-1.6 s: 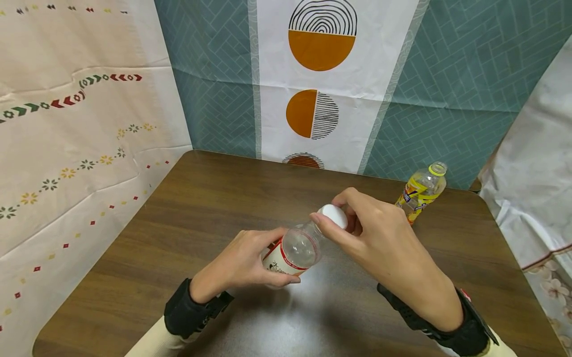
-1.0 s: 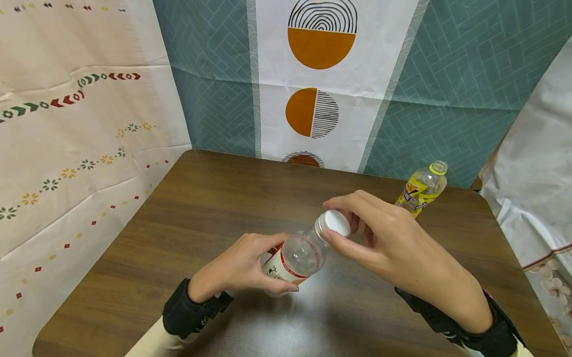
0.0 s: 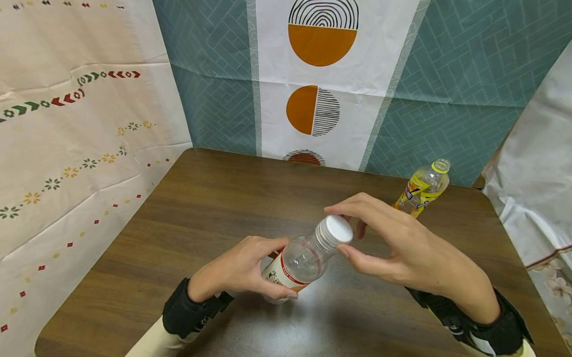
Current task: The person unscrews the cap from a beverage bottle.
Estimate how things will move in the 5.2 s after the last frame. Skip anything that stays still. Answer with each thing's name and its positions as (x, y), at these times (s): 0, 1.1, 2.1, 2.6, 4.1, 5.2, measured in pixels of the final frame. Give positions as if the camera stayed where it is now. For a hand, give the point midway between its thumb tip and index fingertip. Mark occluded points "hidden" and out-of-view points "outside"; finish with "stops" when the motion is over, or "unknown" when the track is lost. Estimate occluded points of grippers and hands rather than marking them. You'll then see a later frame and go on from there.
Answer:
clear bottle with white and red label: (299, 264) (294, 253) (295, 256) (296, 257) (295, 252) (294, 249)
white bottle cap: (337, 230) (333, 221) (338, 223) (339, 227) (408, 219) (465, 222)
left hand: (293, 280) (288, 265) (291, 268) (292, 270) (290, 268) (292, 264)
right hand: (332, 234) (335, 228) (326, 228) (331, 228) (405, 225) (462, 223)

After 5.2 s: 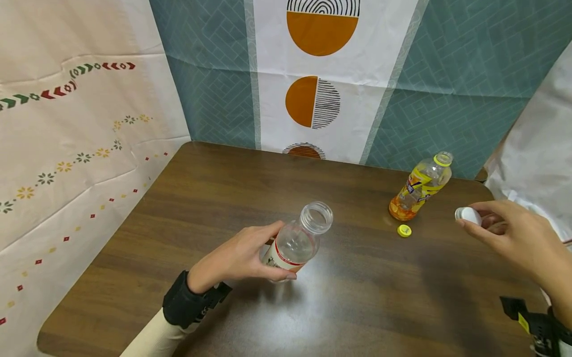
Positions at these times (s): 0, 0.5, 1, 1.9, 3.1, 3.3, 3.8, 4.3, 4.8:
white bottle cap: (468, 217) (464, 219) (454, 224) (439, 234) (434, 238) (439, 244) stops
right hand: (465, 218) (465, 221) (454, 227) (437, 235) (440, 237) (445, 234) (435, 218) (390, 217) (332, 232)

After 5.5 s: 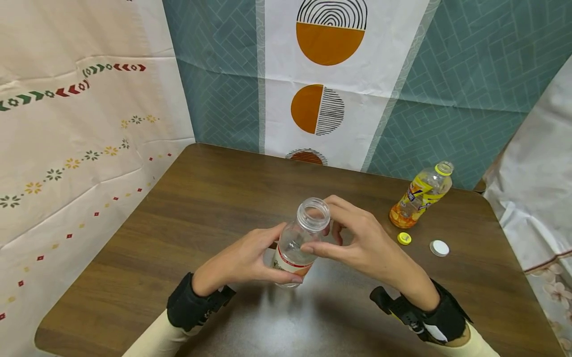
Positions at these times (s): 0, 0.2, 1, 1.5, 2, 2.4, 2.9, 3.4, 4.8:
clear bottle with white and red label: (297, 248) (299, 247) (313, 253) (354, 247) (397, 250) (426, 252) (456, 249) (472, 232) (457, 210)
left hand: (296, 261) (298, 260) (305, 258) (302, 252) (299, 248) (299, 247) (298, 245) (297, 245) (293, 242)
right hand: (302, 237) (303, 236) (320, 240) (362, 235) (410, 240) (444, 243) (480, 237) (500, 223) (476, 201)

